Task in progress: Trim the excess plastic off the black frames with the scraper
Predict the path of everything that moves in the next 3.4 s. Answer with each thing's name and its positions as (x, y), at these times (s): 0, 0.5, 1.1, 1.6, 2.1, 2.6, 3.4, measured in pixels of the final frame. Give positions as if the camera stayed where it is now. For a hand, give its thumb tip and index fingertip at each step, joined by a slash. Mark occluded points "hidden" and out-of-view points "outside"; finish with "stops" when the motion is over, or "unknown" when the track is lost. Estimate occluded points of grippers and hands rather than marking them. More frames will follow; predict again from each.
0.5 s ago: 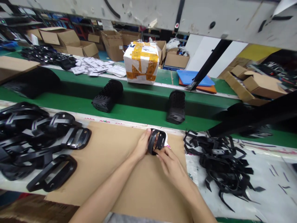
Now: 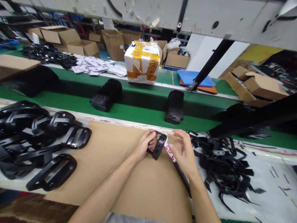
black plastic frame with handle: (157, 144) (164, 157) (168, 160) (172, 155) (166, 156) (152, 144) (156, 140)
white-wrapped tool with black handle: (175, 163) (175, 163) (175, 163) (175, 163) (175, 163) (174, 159) (169, 168)
left hand: (156, 131)/(156, 136) (160, 136)/(159, 148) (163, 140)/(160, 152) (167, 156)/(162, 162) (164, 155)/(162, 159) (148, 137)/(145, 141) (149, 138)/(146, 140)
right hand: (167, 145)/(169, 133) (172, 158)/(164, 141) (172, 161)/(166, 144) (165, 159)/(167, 142) (158, 163)/(159, 145) (177, 173)/(179, 165) (173, 190)/(170, 178)

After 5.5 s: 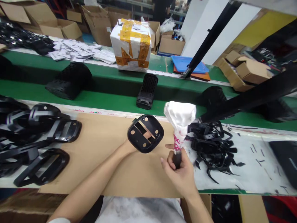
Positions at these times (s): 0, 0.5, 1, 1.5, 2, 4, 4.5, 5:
black plastic frame with handle: hidden (161, 140) (155, 144) (154, 143) (150, 130) (152, 128) (136, 136) (141, 141)
white-wrapped tool with black handle: (179, 136) (176, 126) (168, 127) (165, 126) hidden hidden (165, 147) (156, 126)
right hand: (162, 157)/(164, 148) (163, 142)/(162, 147) (158, 145)/(157, 150) (157, 145)/(156, 151) unknown

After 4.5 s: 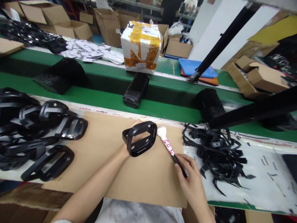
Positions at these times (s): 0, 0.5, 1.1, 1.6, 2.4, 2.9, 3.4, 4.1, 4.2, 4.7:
black plastic frame with handle: (141, 138) (146, 144) (157, 142) (164, 138) (165, 141) (168, 141) (169, 139) (167, 140) (168, 140) (158, 136)
white-wrapped tool with black handle: (171, 152) (164, 130) stops
left hand: (144, 128)/(150, 130) (154, 133)/(149, 138) (155, 130)/(153, 134) (151, 132)/(152, 141) (156, 138)/(152, 146) (158, 138)/(152, 146) (156, 132)/(158, 143) (153, 130)/(155, 132) (156, 134)/(155, 124) (155, 135)/(155, 135)
right hand: (178, 163)/(175, 154) (155, 138)/(151, 138) (162, 135)/(160, 128) (167, 132)/(167, 125) (169, 135)/(168, 129) (170, 135)/(172, 129) (173, 133)/(172, 123) (166, 131)/(166, 129) (161, 133)/(163, 126) (157, 135)/(155, 138)

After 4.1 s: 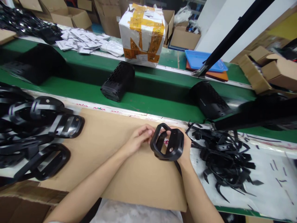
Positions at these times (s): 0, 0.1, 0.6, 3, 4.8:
black plastic frame with handle: (168, 142) (169, 142) (158, 137) outside outside
left hand: (153, 131)/(155, 133) (156, 136)/(155, 125) (155, 137)/(155, 137) outside/(93, 198) outside
right hand: (167, 133)/(168, 130) (162, 135)/(165, 126) (157, 137)/(155, 139) unknown

